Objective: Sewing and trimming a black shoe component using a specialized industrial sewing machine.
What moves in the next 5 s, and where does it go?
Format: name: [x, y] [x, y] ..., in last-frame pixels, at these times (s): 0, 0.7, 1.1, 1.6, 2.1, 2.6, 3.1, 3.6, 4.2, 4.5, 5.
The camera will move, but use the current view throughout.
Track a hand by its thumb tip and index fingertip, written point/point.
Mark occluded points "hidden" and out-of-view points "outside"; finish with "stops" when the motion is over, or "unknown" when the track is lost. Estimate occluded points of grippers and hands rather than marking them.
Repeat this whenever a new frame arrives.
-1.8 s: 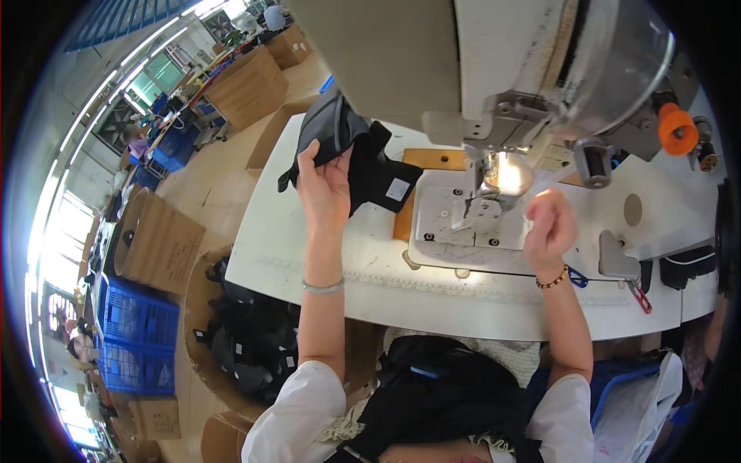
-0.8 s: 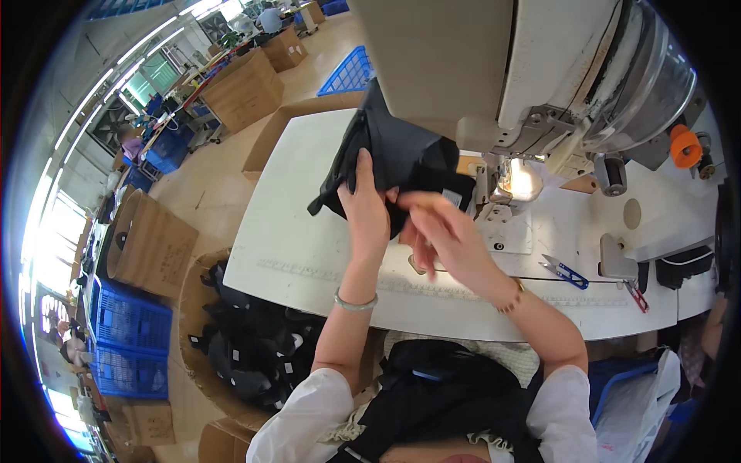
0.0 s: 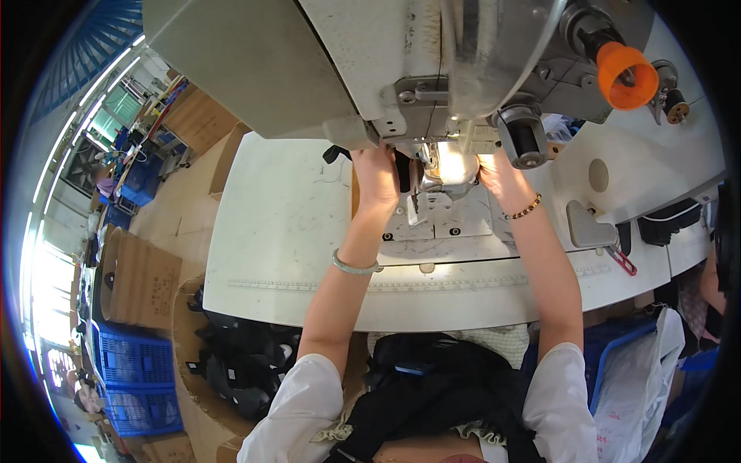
black shoe upper with white label: [401, 166] [399, 169] [406, 162] [411, 170] [415, 169] [401, 176] [411, 184] stops
left hand: [386, 133]/[381, 120] [389, 139]/[394, 133] [397, 134]/[401, 122] [402, 160]/[399, 146] [403, 165]/[401, 152] [410, 181]/[410, 166] [416, 181]/[415, 165] [414, 178]/[409, 159] [414, 184]/[410, 163] stops
right hand: [454, 137]/[461, 134] [472, 146]/[479, 160] [454, 145]/[451, 135] [459, 154]/[475, 161] [474, 166]/[475, 147] [484, 174]/[476, 158] [479, 193]/[479, 169] [479, 190]/[476, 166] [474, 193]/[474, 166] [475, 192]/[475, 167] [468, 190]/[472, 171]

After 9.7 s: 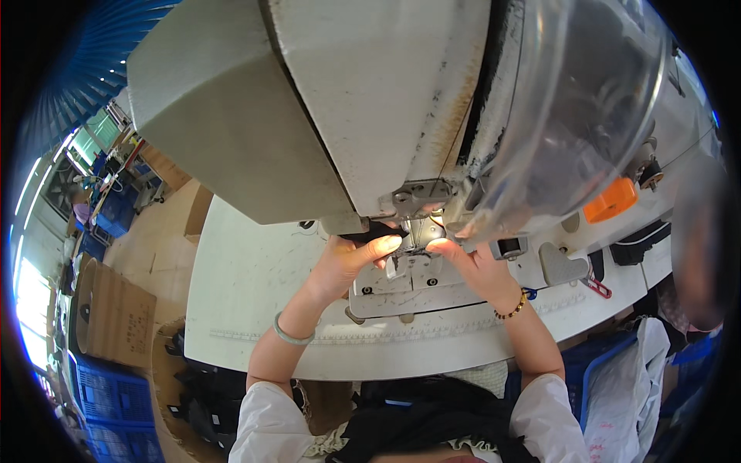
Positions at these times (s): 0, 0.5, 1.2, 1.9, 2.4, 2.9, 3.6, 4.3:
black shoe upper with white label: [388, 231] [382, 231] [383, 230] [405, 226] [402, 222] [404, 224] [403, 225] [234, 256]
left hand: [394, 238]/[398, 223] [395, 239]/[397, 231] [395, 239]/[397, 235] [385, 225]/[391, 222] [388, 223]/[390, 228] [385, 219]/[391, 230] [381, 216]/[388, 227] [231, 275]/[249, 278]
right hand: [442, 248]/[445, 227] [444, 245]/[446, 230] [444, 247]/[441, 226] [440, 236]/[438, 218] [441, 240]/[443, 225] [443, 233]/[442, 212] [441, 238]/[443, 218] [354, 304]/[342, 273]

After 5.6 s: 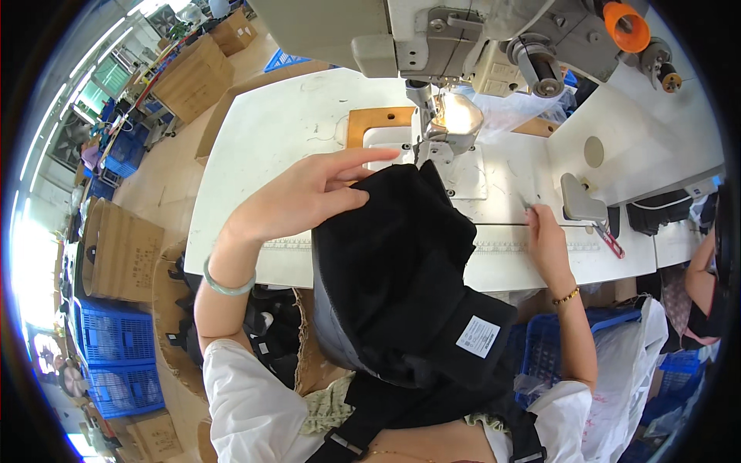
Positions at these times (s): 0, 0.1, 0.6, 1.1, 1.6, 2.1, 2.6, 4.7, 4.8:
black shoe upper with white label: [399, 278] [398, 277] [396, 281] [396, 274] [391, 276] [386, 283] [382, 282] [400, 268] [399, 270]
blue thread snips: [531, 211] [537, 212] [497, 222] [471, 202] [487, 205] [466, 209] [460, 210] [480, 172] [443, 167]
left hand: [363, 196]/[384, 157] [379, 191]/[405, 144] [434, 189]/[416, 173] [430, 186]/[428, 177] [425, 184]/[429, 181] [427, 184]/[439, 191] [420, 179]/[431, 190] [364, 203]/[370, 170] [379, 196]/[385, 167]
right hand: [528, 221]/[529, 209] [532, 219]/[532, 204] [503, 241]/[499, 197] [484, 222]/[475, 187] [494, 220]/[494, 186] [470, 229]/[466, 194] [464, 227]/[464, 196] [456, 196]/[474, 180] [443, 192]/[458, 154]

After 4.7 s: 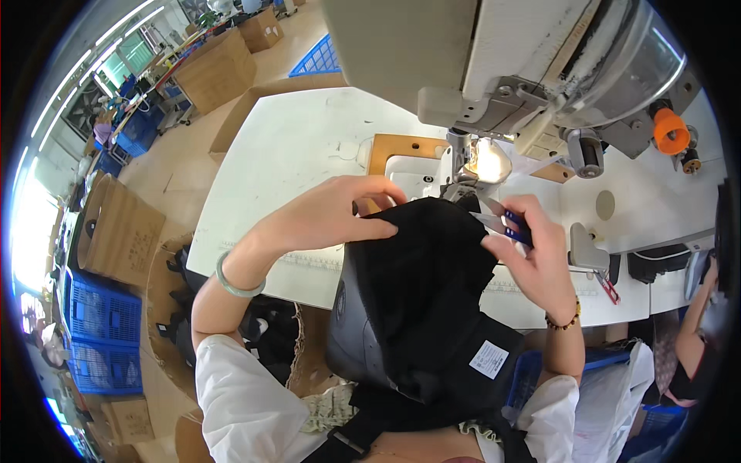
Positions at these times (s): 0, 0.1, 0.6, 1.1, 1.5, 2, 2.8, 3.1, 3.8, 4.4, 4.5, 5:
black shoe upper with white label: [415, 301] [416, 303] [420, 313] [419, 315] [420, 316] [419, 314] [417, 316] [417, 311] [290, 251] [228, 106] [236, 120] hidden
blue thread snips: [505, 222] [472, 215] [463, 222] [451, 224] [452, 226] [456, 229] [444, 232] [524, 206] [477, 252] [505, 246] [526, 244] [523, 243]
left hand: [387, 235]/[396, 202] [404, 230]/[412, 201] [412, 226]/[421, 210] [417, 226]/[431, 215] [418, 227]/[431, 218] [416, 225]/[427, 215] [410, 227]/[423, 217] [397, 225]/[411, 214] [227, 267]/[236, 265] [169, 177]/[172, 169] [162, 225]/[164, 220] [237, 308]/[215, 310]
right hand: [478, 241]/[495, 226] [467, 236]/[486, 201] [476, 237]/[478, 206] [471, 237]/[473, 211] [472, 239]/[474, 218] [473, 241]/[475, 214] [466, 244]/[469, 217] [501, 221]/[518, 189] [472, 245]/[469, 240] [492, 239]/[498, 243] [511, 236]/[523, 239] [521, 240]/[531, 225]

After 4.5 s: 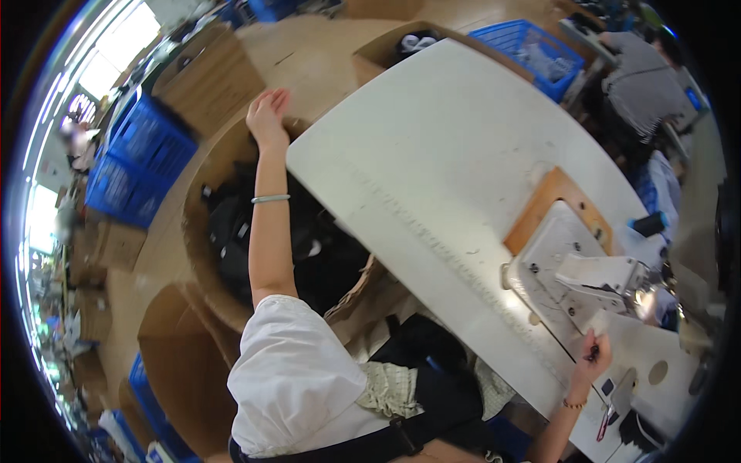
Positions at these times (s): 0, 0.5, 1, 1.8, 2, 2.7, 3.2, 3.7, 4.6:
blue thread snips: [593, 352] [589, 347] [566, 368] [588, 378] stops
black shoe upper with white label: hidden [260, 205] [233, 197] [516, 241] [534, 244] [479, 184] [540, 163] [554, 181] [565, 222]
left hand: [267, 99]/[272, 94] [290, 217]/[265, 207] [224, 192]/[213, 200] [487, 122]/[495, 135] [447, 134]/[456, 144] [452, 146]/[468, 113] [435, 225]/[446, 223] [491, 185]/[528, 215] [508, 228]/[517, 212]
right hand: [585, 335]/[591, 344] [588, 342]/[603, 338] [563, 355]/[573, 346] [491, 268]/[515, 254] [508, 268]/[526, 265] [552, 276]/[576, 233] [551, 165]/[547, 178] [561, 218]/[539, 236] [585, 262]/[569, 268]

